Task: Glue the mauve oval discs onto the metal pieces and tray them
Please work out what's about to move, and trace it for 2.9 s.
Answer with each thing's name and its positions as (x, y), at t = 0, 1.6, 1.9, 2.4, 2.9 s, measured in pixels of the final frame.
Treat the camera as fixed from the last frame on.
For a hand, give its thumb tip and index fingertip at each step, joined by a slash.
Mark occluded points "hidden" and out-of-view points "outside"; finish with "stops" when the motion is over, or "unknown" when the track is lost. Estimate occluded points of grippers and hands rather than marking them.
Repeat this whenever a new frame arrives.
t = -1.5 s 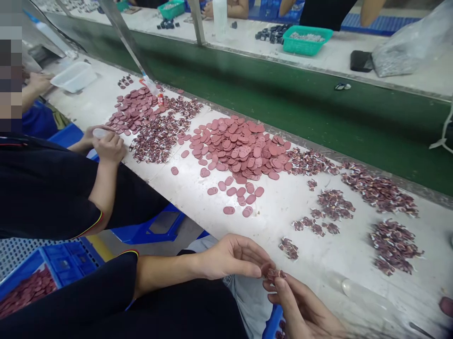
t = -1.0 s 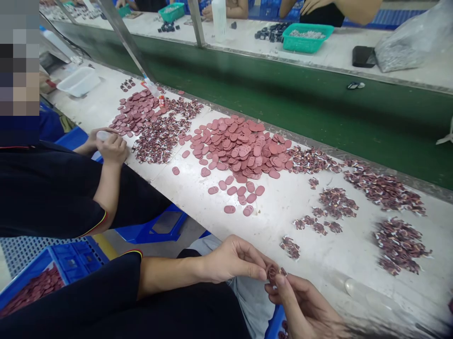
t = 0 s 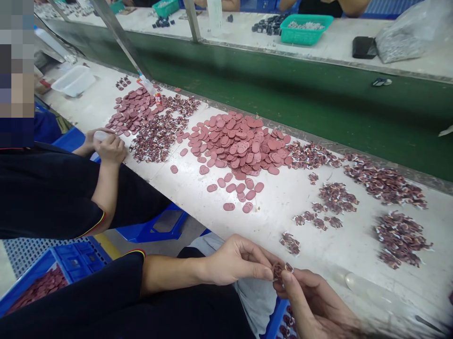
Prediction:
mauve oval disc: (278, 272) outside outside outside outside
ornate metal piece: (282, 271) outside outside outside outside
mauve oval disc: hidden (248, 211) (263, 232) (270, 236) (261, 244)
left hand: (277, 282)/(270, 279) (255, 220)/(255, 215) (267, 238)/(264, 231) (267, 238)/(272, 228) (261, 248)/(268, 240)
right hand: (280, 272)/(284, 274) outside outside outside outside

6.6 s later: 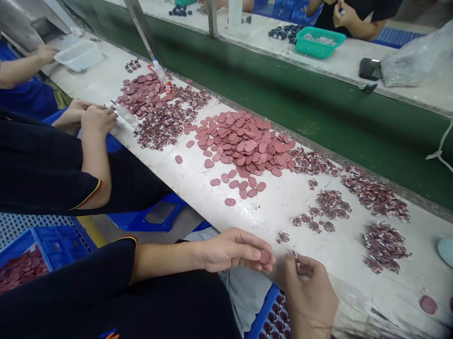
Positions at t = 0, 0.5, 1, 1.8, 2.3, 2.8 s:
mauve oval disc: (264, 256) (272, 274) (274, 277) (274, 274) outside outside
ornate metal piece: (302, 266) (292, 271) (279, 278) (279, 276) outside outside
left hand: (265, 258)/(272, 253) (269, 285)/(277, 268) (271, 284)/(267, 277) (272, 279)/(268, 273) (242, 223)/(244, 218) (243, 217)/(244, 210)

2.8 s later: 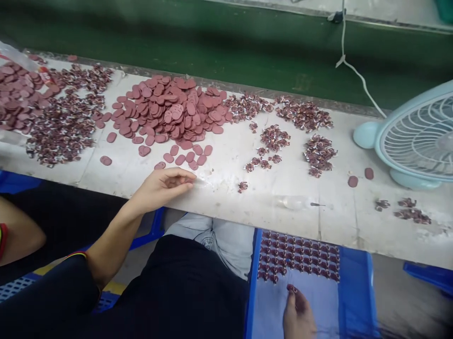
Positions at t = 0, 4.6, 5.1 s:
ornate metal piece: (242, 186) (237, 218) (234, 217)
left hand: (195, 186)/(197, 180) (217, 227)/(233, 210) (218, 225)/(223, 221)
right hand: (290, 288)/(292, 289) (228, 223)/(237, 214) unknown

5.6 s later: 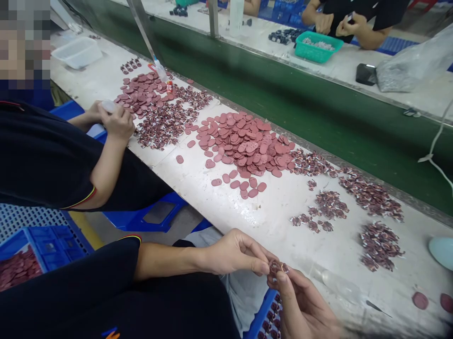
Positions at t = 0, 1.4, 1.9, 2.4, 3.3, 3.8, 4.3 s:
mauve oval disc: (275, 268) hidden hidden outside hidden hidden hidden
ornate metal piece: (279, 269) hidden hidden outside hidden hidden hidden
mauve oval disc: hidden hidden hidden hidden (257, 211) (241, 226) (225, 208)
small bunch of mauve discs: (249, 188) (254, 200) (261, 204) (251, 204) stops
small bunch of metal pieces: (311, 222) (311, 222) (311, 222) (311, 222) (311, 222) (323, 206) (298, 222)
left hand: (272, 276)/(269, 270) (246, 225)/(258, 210) (257, 215)/(265, 210) (266, 207)/(262, 207) (262, 217)/(259, 213) (247, 229)/(239, 224) (231, 208)/(225, 208)

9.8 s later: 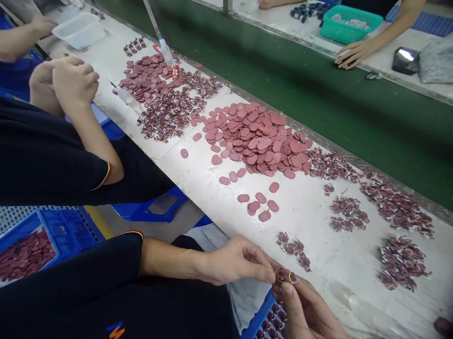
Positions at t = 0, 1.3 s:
mauve oval disc: (280, 276) outside
ornate metal piece: (287, 278) outside
left hand: (278, 283)/(273, 278) (248, 208)/(256, 202)
right hand: (281, 281)/(291, 277) outside

